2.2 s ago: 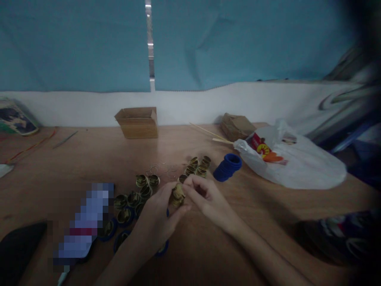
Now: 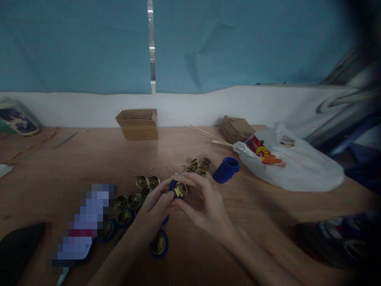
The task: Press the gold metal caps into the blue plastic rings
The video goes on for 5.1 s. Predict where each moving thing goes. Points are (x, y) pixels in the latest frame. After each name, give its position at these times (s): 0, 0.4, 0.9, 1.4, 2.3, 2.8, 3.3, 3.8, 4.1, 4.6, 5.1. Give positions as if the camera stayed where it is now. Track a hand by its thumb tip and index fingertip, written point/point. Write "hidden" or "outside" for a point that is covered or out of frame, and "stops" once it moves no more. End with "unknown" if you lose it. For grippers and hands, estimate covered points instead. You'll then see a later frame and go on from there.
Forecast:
left hand: (173, 189)/(179, 177) (170, 187)/(177, 175) (174, 188)/(177, 174) (173, 187)/(176, 176) (184, 195)/(181, 180) (173, 186)/(180, 179) (174, 187)/(179, 185) (165, 190)/(172, 189) (170, 193)/(177, 189) (174, 192)/(178, 187) (173, 190)/(176, 187)
right hand: (176, 201)/(182, 175) (187, 191)/(186, 173) (185, 193)/(177, 177) (185, 193)/(175, 176) (185, 185)/(176, 176) (188, 185)/(180, 175) (189, 187)/(180, 178) (184, 192)/(175, 186) (191, 190)/(179, 186) (189, 188)/(178, 185) (186, 189)/(177, 182)

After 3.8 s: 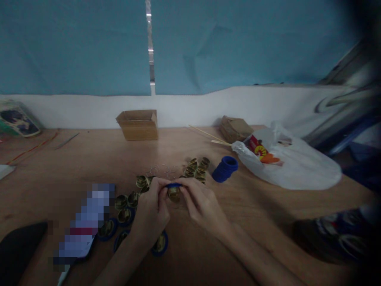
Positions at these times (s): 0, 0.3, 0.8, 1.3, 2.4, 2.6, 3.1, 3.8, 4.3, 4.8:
gold metal cap: (174, 192) (179, 192) (179, 191) (177, 190) (172, 183) (171, 181) (142, 170) (139, 174) (143, 175) (146, 177)
blue plastic ring: (174, 187) (178, 187) (178, 185) (177, 185) (172, 184) (171, 183) (142, 172) (139, 176) (143, 177) (146, 178)
left hand: (165, 189)/(171, 188) (169, 191)/(176, 188) (173, 190)/(177, 186) (172, 188)/(175, 186) (177, 188)/(170, 175) (177, 191)/(169, 174) (151, 174)/(140, 162) (147, 171)/(140, 164) (150, 172)/(144, 166) (152, 174)/(147, 167)
right hand: (183, 190)/(174, 184) (189, 189)/(178, 184) (187, 186)/(177, 184) (184, 187)/(176, 181) (183, 191)/(176, 184) (183, 192)/(177, 183) (185, 181)/(183, 176) (163, 159)/(164, 156) (161, 161)/(162, 157) unknown

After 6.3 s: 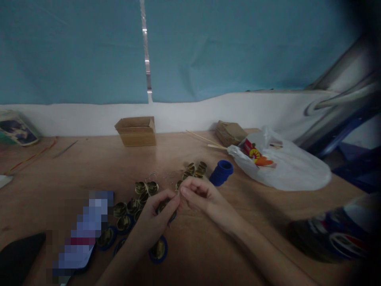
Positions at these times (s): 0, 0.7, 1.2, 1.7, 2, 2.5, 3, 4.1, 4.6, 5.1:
gold metal cap: (166, 207) (175, 197) (177, 198) (177, 200) (176, 199) (175, 199) (173, 200) (173, 200) (175, 202) (175, 203)
blue plastic ring: (170, 213) (174, 199) (175, 200) (175, 201) (174, 201) (174, 199) (175, 199) (173, 204) stops
left hand: (180, 196)/(179, 211) (184, 209)/(178, 187) (183, 208)/(175, 187) (181, 210)/(179, 190) (181, 209)/(179, 189) (183, 207)/(179, 184) (183, 206)/(176, 182) (163, 191)/(172, 191) (166, 194)/(175, 191) (166, 190)/(177, 194)
right hand: (180, 188)/(182, 199) (187, 185)/(193, 195) (183, 188)/(183, 194) (180, 193)/(177, 193) (180, 194)/(182, 197) (179, 194)/(185, 199) (179, 196)/(185, 199) (176, 190)/(180, 198) (177, 195)/(181, 202) (176, 196)/(182, 203)

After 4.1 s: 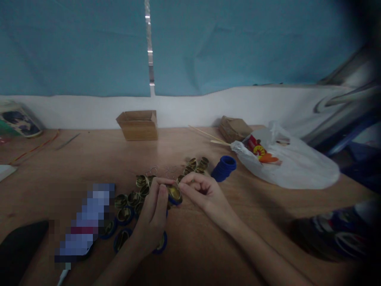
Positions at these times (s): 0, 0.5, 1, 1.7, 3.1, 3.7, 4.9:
gold metal cap: (174, 193) (176, 196) (176, 197) (182, 189) (179, 195) (175, 192) (176, 196)
blue plastic ring: (174, 197) (176, 199) (175, 199) (179, 189) (182, 193) (180, 191) (174, 197)
left hand: (164, 184)/(173, 185) (167, 187)/(177, 185) (167, 184)/(178, 188) (181, 193)/(178, 181) (185, 200)/(185, 186) (185, 199)/(179, 182) (178, 201)/(181, 191)
right hand: (178, 184)/(181, 192) (179, 189)/(182, 196) (177, 189)/(183, 197) (186, 183)/(190, 194) (183, 188)/(184, 179) (189, 179)/(189, 179) (180, 190)/(185, 197)

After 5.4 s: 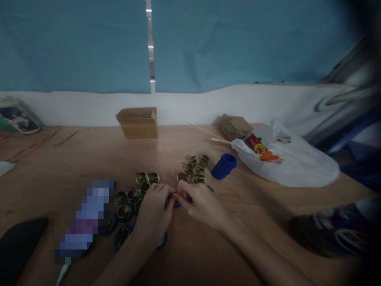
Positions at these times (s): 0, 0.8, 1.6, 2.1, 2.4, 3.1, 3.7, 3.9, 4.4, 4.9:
gold metal cap: (174, 199) (168, 195) hidden hidden hidden (154, 201) stops
blue plastic ring: (175, 201) (169, 196) (161, 198) (156, 199) stops
gold metal cap: (182, 178) (182, 178) (178, 182) (167, 182) (154, 176) (150, 173) (141, 168) (142, 168) (145, 169) (158, 173)
left hand: (172, 195)/(176, 198) (162, 195)/(175, 189) (170, 191)/(169, 179) (170, 185)/(167, 181) (160, 177)/(151, 175) (157, 172)/(147, 174) (150, 169)/(140, 171) (152, 169)/(140, 171) (155, 169)/(143, 173) (167, 176)/(161, 178)
right hand: (178, 195)/(179, 198) (188, 176)/(188, 181) (184, 179)/(182, 182) (186, 173)/(182, 178) (179, 177)/(178, 174) (163, 166)/(163, 160) (157, 165)/(158, 160) (158, 164)/(159, 159) (158, 167)/(160, 162) (171, 158)/(179, 167)

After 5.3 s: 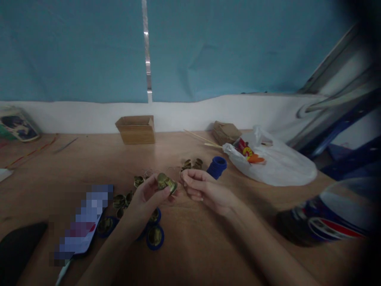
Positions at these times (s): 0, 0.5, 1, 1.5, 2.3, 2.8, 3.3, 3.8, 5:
gold metal cap: (166, 184) (167, 185) (163, 180) (162, 178) (170, 187) (171, 189) (169, 188) (169, 189) (170, 191)
left hand: (170, 186)/(172, 184) (172, 187)/(175, 189) (167, 181)/(171, 182) (159, 172)/(168, 177) (176, 191)/(176, 178) (168, 181)/(174, 180) (171, 183)/(174, 180) (170, 180)/(174, 181) (169, 181)/(176, 183)
right hand: (182, 178)/(187, 184) (185, 180)/(187, 188) (184, 180)/(181, 189) (185, 181)/(180, 185) (183, 181)/(182, 187) (177, 191)/(180, 195) (175, 191)/(178, 195) (173, 190)/(178, 197) (173, 194)/(179, 199)

